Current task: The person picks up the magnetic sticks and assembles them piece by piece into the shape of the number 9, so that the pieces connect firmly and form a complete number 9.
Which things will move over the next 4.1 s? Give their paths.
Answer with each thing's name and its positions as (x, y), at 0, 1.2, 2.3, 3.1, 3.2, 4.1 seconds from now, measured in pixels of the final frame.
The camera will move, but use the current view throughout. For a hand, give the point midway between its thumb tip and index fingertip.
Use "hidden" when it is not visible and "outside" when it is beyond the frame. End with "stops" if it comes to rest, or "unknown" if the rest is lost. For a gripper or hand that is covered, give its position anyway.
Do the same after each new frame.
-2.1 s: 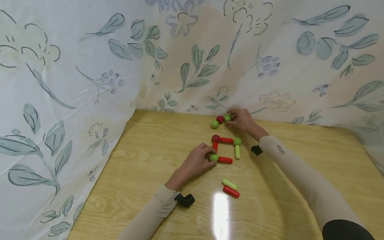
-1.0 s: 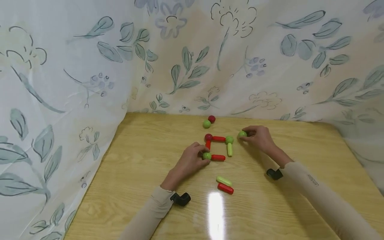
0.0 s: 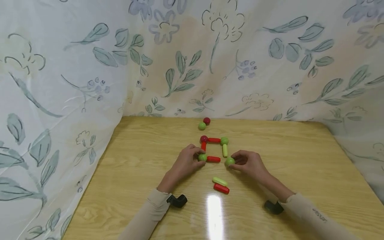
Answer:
right hand: (231, 163) (230, 159) (227, 151) (227, 151) (227, 151) (222, 183)

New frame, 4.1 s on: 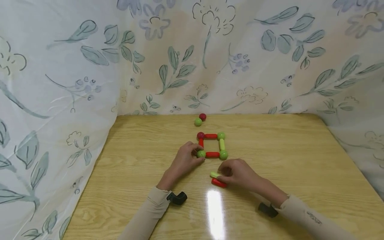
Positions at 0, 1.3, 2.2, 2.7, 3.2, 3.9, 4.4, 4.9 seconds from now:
green magnetic ball: (198, 122) (198, 122) (198, 122) (198, 122) (198, 119) (188, 128) (204, 151) (223, 167)
light green magnetic stick: (217, 176) (227, 168) (227, 165) (227, 165) (227, 165) (226, 163) (224, 158) (223, 155)
left hand: (205, 156) (205, 155) (206, 154) (195, 132) (201, 120) (192, 127) (206, 150) (225, 169)
right hand: (220, 177) (230, 169) (229, 164) (229, 165) (229, 165) (228, 163) (226, 158) (225, 156)

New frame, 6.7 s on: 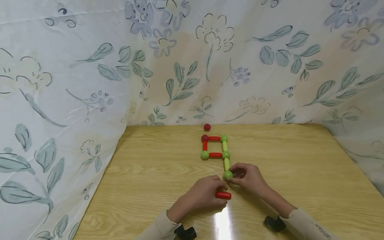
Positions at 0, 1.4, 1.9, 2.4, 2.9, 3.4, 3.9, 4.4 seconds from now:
red magnetic stick: (223, 195) (218, 176) stops
dark red magnetic ball: (207, 127) (207, 127) (207, 127) (207, 127) (207, 126) (205, 126) (189, 134) (195, 154)
left hand: (227, 197) (220, 177) (195, 151) (199, 133) (208, 126) (207, 127) (192, 134) (197, 156)

